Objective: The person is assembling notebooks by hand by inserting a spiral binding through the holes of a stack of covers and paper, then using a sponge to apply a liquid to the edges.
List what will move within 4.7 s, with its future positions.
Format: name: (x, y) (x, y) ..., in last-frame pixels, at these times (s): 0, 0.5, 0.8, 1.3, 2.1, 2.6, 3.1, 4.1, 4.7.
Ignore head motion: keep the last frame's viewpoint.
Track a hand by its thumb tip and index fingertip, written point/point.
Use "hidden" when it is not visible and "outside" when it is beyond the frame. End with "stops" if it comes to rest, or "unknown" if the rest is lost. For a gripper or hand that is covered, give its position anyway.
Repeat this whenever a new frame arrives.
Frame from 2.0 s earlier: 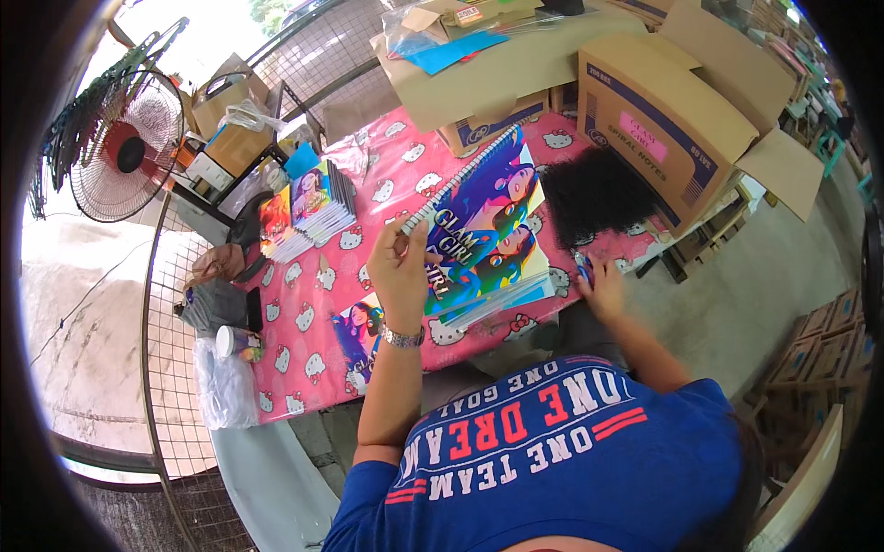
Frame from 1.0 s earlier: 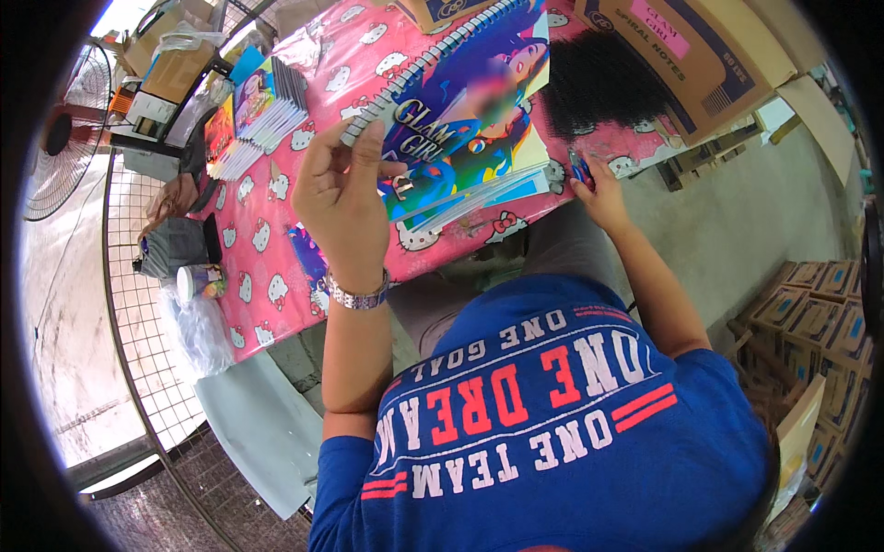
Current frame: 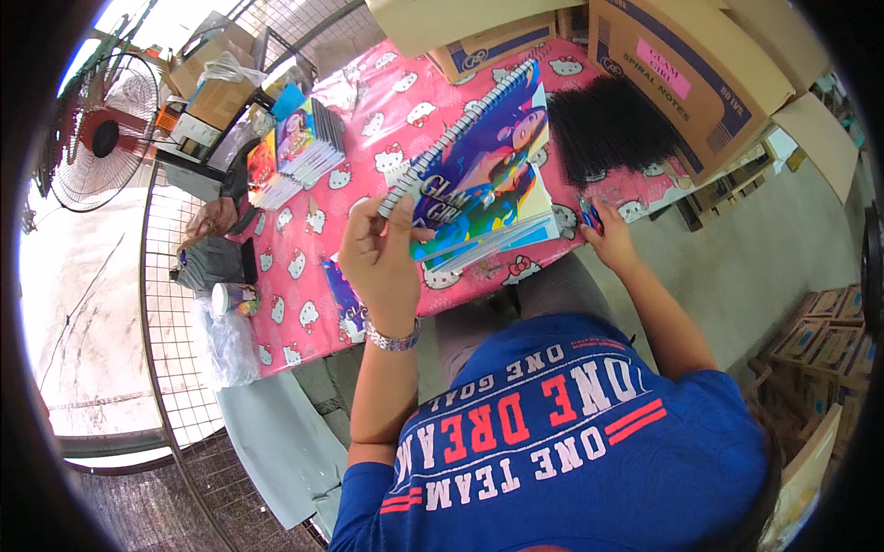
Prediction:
Glam Girl spiral notebook: (479, 155) (485, 149) (464, 161) (420, 172) (298, 250) (312, 250) (339, 253) (448, 170) (409, 170)
blue-handled pliers: (590, 215) (590, 216) (583, 220) (566, 227) (566, 227) (566, 227) (566, 227) (499, 234) (464, 245)
dark green sponge pad: hidden hidden hidden hidden hidden hidden (637, 174) (624, 189) (624, 189)
left hand: (401, 202)/(402, 198) (409, 195)/(402, 186) (394, 203)/(386, 198) (352, 219)/(354, 217) (262, 328)/(245, 319) (255, 322)/(255, 316) (281, 311)/(281, 309) (402, 215)/(391, 205) (341, 216)/(336, 207)
right hand: (584, 229)/(595, 201) (582, 228)/(594, 200) (576, 228)/(590, 202) (597, 245)/(599, 243) (652, 191)/(663, 184) (666, 183)/(673, 174) (580, 179)/(597, 173) (519, 263)/(484, 189) (482, 251)/(469, 198)

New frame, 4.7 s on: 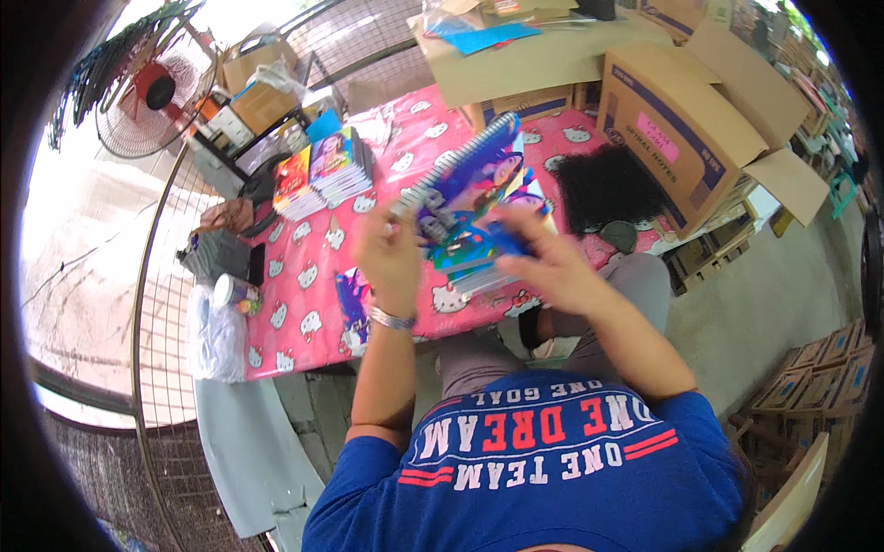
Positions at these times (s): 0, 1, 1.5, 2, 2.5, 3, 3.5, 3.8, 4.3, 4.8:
Glam Girl spiral notebook: (467, 179) (369, 301) (371, 295) (402, 308) stops
Glam Girl spiral notebook: (477, 241) (477, 241) (477, 241) (488, 238) (478, 201) (479, 194) (508, 203) (508, 200) (484, 208) (479, 217)
blue-handled pliers: (500, 243) (579, 262) stops
dark green sponge pad: (617, 236) (617, 236) (617, 236) hidden hidden hidden hidden hidden (608, 247) (579, 177)
black spiral coil: hidden hidden (617, 176) (579, 173) (555, 157) (547, 156) (561, 173) (578, 204) (557, 204) (556, 213)
left hand: (392, 213)/(389, 205) (375, 310)/(354, 297) (372, 299)/(352, 290) (492, 194)/(491, 181) (484, 174)/(493, 160) (490, 164)/(491, 152) (527, 180)/(541, 158) (522, 178)/(539, 159) (503, 196)/(498, 174) (522, 213)/(502, 186)
right hand: (510, 254)/(501, 215) (595, 200)/(604, 189) (617, 167)/(617, 161) (587, 171)/(580, 163) (560, 171)/(547, 149) (548, 160)/(541, 144) (563, 172)/(557, 154) (592, 161)/(584, 154) (616, 271)/(619, 254) (615, 178)/(549, 175)

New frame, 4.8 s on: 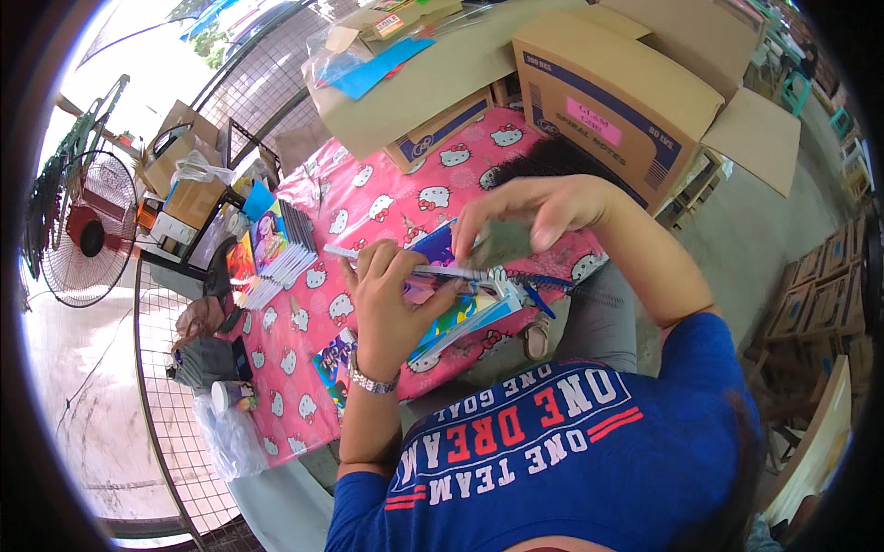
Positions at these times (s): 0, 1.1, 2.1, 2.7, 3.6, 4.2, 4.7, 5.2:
Glam Girl spiral notebook: (421, 279) (423, 274) (427, 267) (434, 265) (439, 261) (417, 230) (420, 228) (427, 225)
blue-handled pliers: (536, 287) (536, 287) (536, 287) (536, 287) (536, 287) (538, 294) (471, 281) (395, 296)
dark green sponge pad: (500, 243) (470, 225) (419, 235) (405, 222) (379, 232) (571, 181) stops
black spiral coil: (490, 276) (482, 269) (468, 252) (463, 246) (437, 239) (396, 201) (395, 205) (404, 211)
left hand: (453, 289)/(423, 267) (449, 278)/(423, 250) (412, 269)/(393, 249) (399, 270)/(379, 248) (381, 266)/(363, 257) (353, 266)/(355, 270) (365, 262)/(357, 249) (367, 279)/(361, 259)
right hand: (537, 253)/(464, 255) (489, 220)/(432, 233) (426, 236)/(404, 233) (398, 214)/(371, 225) (370, 226)/(365, 239) (537, 282)/(541, 256) (482, 302)/(473, 255) (409, 310)/(390, 264)

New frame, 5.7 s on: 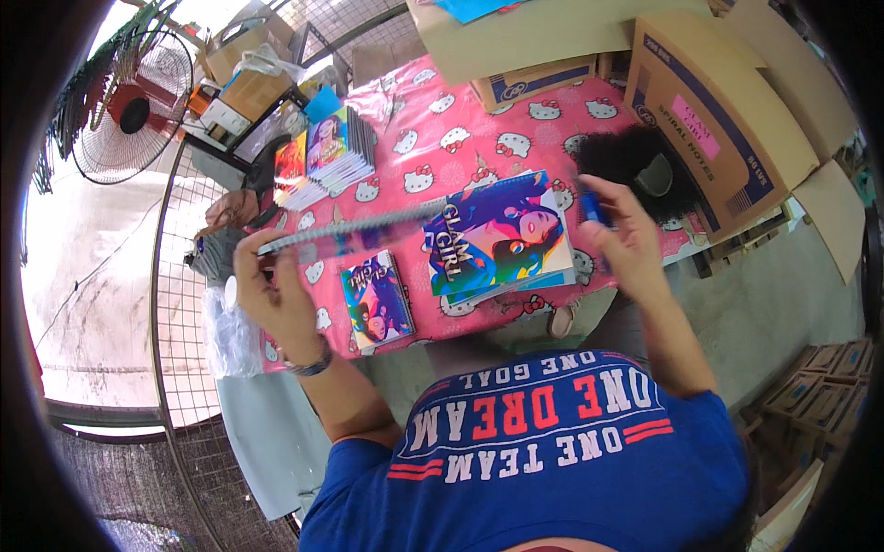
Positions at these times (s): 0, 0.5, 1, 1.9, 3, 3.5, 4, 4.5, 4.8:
Glam Girl spiral notebook: (356, 235) (335, 261) (371, 302) (371, 299) (366, 292) stops
Glam Girl spiral notebook: (497, 235) (497, 235) (497, 235) (497, 235) (501, 237) (489, 219) (456, 221) (471, 213) (477, 210)
blue-handled pliers: (594, 214) (594, 279) stops
black spiral coil: (352, 225) (300, 251) (343, 310) (344, 307) hidden hidden hidden hidden hidden
black spiral coil: hidden hidden hidden (616, 168) (597, 159) (580, 161) (562, 220) (554, 204) (558, 192)
left hand: (289, 246)/(284, 228) (290, 288)/(290, 281) (357, 346)/(349, 340) (347, 335)/(357, 322) (502, 192)/(502, 175) (475, 172)/(472, 153) (505, 214)/(511, 188) (512, 207)/(518, 194) (518, 213)/(533, 184)
right hand: (582, 228)/(586, 180) (591, 253)/(596, 238) (592, 181)/(602, 169) (615, 156)/(613, 156) (603, 171)/(592, 155) (590, 180)/(583, 159) (542, 255)/(538, 199) (564, 203)/(542, 187) (566, 205)/(552, 177)

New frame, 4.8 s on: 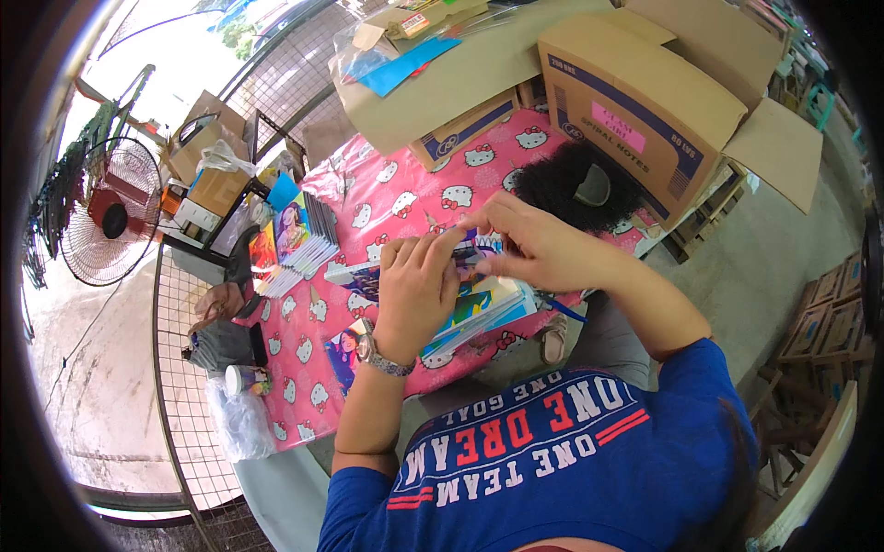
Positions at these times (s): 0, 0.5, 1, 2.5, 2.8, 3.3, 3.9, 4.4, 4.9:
Glam Girl spiral notebook: (421, 269) (433, 276) (428, 281) (435, 274) (431, 274) (448, 255) (439, 259) (435, 268) (461, 277)
dark green sponge pad: (593, 186) (593, 186) (486, 247) (439, 229) (426, 237) (571, 159) hidden hidden (555, 196)
black spiral coil: (477, 237) (504, 275) (497, 282) (471, 263) (487, 262) (485, 234) (428, 245) (414, 254) (489, 269)
left hand: (452, 264)/(457, 236) (433, 281)/(437, 255) (450, 288)/(426, 270) (420, 282)/(396, 254) (418, 279)/(397, 262) (434, 264)/(409, 252) (426, 260)/(406, 247) (423, 265)/(407, 251) (432, 273)/(424, 256)
right hand: (486, 247)/(470, 226) (515, 171)/(513, 156) (504, 257)/(462, 248) (447, 223)/(412, 224) (437, 231)/(396, 236) (548, 188)/(557, 160) (452, 249)/(442, 230) (431, 260)/(437, 244) (552, 212)/(556, 185)

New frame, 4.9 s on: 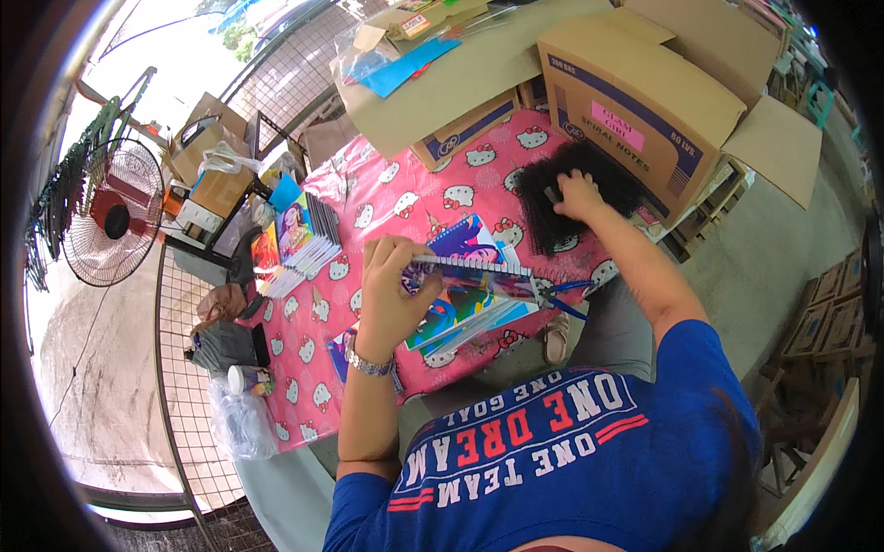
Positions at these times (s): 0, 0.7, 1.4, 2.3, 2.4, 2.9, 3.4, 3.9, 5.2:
Glam Girl spiral notebook: (463, 277) (455, 270) (458, 266) (444, 237) (453, 235) (460, 233) (452, 228) (433, 236) (366, 365)
blue-handled pliers: (561, 295) (561, 295) (561, 295) (561, 295) (547, 300) (439, 307) (428, 306) (443, 325) (567, 293)
dark green sponge pad: (555, 196) (444, 227) (414, 236) (571, 187) (571, 187) (571, 187) (571, 187) (571, 187) hidden
black spiral coil: (490, 269) (486, 251) (473, 248) (422, 205) (432, 207) (443, 215) (433, 215) (421, 224) (385, 356)
left hand: (434, 273)/(426, 257) (409, 275)/(395, 258) (412, 268)/(396, 252) (382, 261)/(388, 261) (389, 258)/(392, 259) (402, 269)/(396, 260) (398, 283)/(395, 264) (379, 294)/(374, 280) (358, 364)/(338, 352)
right hand: (552, 212)/(556, 185) (466, 236)/(406, 225) (434, 247)/(406, 239) (562, 262)/(564, 230) (561, 304)/(559, 277) (456, 319)/(446, 274) (436, 317)/(425, 279) (430, 321)/(418, 301) (544, 208)/(547, 203)

